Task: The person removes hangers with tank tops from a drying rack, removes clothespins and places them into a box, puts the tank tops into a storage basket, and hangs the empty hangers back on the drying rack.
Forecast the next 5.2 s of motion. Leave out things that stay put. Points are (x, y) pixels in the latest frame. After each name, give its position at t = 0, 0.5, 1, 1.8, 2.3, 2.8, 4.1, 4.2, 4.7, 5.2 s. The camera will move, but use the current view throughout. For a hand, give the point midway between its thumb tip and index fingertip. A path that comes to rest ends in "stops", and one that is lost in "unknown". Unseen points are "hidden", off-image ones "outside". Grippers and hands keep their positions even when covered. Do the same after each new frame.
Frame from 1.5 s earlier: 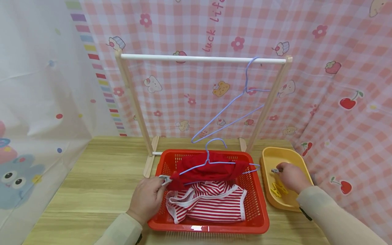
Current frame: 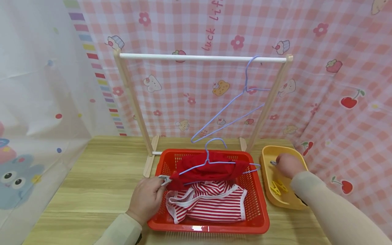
gray clothespin: (274, 163) (270, 167) (269, 169) (269, 171) (269, 172) (271, 175) stops
light purple wire hanger: (208, 163) (208, 163) (208, 163) (208, 163) (208, 163) (208, 164) (209, 163) (209, 163) (207, 163) (209, 156)
red tank top: (208, 169) (208, 170) (208, 170) (208, 170) (208, 170) (208, 170) (208, 170) (208, 170) (200, 170) (229, 163)
right hand: (272, 162) (267, 168) (268, 170) (268, 172) (268, 172) (266, 164) (229, 162) (227, 163) (207, 173) (184, 174)

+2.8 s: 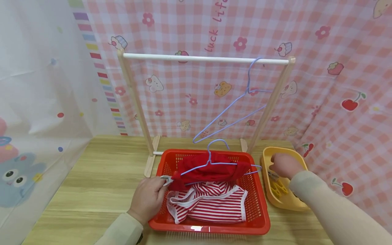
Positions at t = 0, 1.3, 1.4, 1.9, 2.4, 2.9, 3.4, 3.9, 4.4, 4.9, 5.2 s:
light purple wire hanger: (209, 164) (210, 163) (210, 163) (208, 163) (210, 156) (210, 162) stops
red tank top: (209, 171) (209, 170) (209, 170) (202, 171) (230, 164) (222, 169) (215, 170) stops
right hand: (267, 165) (231, 162) (228, 164) (209, 173) (186, 175) (174, 174) (163, 180) (164, 181) (167, 180) (168, 181) (170, 182)

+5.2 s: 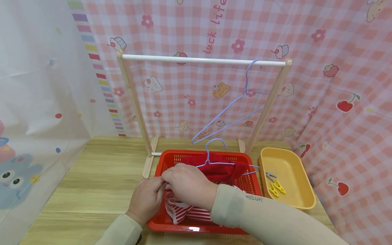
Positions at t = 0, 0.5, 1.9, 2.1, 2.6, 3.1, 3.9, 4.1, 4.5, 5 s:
gray clothespin: hidden hidden hidden hidden hidden hidden (181, 174) (184, 173) (193, 170) (227, 164)
red tank top: (213, 171) (213, 171) (214, 171) (214, 171) (214, 171) (218, 170) (224, 169) (227, 168) (184, 175) (207, 171)
right hand: (168, 182) (168, 183) (168, 183) (168, 183) (168, 182) (169, 179) (177, 174) (180, 173) (189, 171) (220, 164)

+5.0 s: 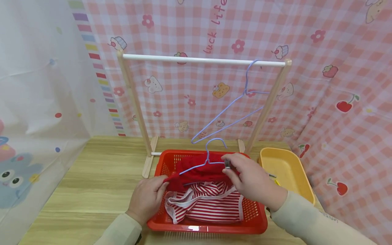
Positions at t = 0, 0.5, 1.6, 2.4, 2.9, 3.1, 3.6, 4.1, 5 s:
gray clothespin: (227, 164) (262, 160) (281, 168) (276, 167) (274, 167) (274, 167) (273, 169) stops
right hand: (220, 164) (252, 156) (277, 166) (273, 168) (271, 169) stops

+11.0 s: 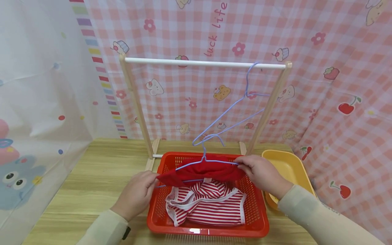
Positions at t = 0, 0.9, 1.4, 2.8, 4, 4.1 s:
light purple wire hanger: (204, 162) (200, 160) (201, 160) (195, 161) stops
left hand: (162, 177) (159, 176) (158, 179) (152, 178) stops
right hand: (233, 164) (237, 163) (238, 164) (240, 164) stops

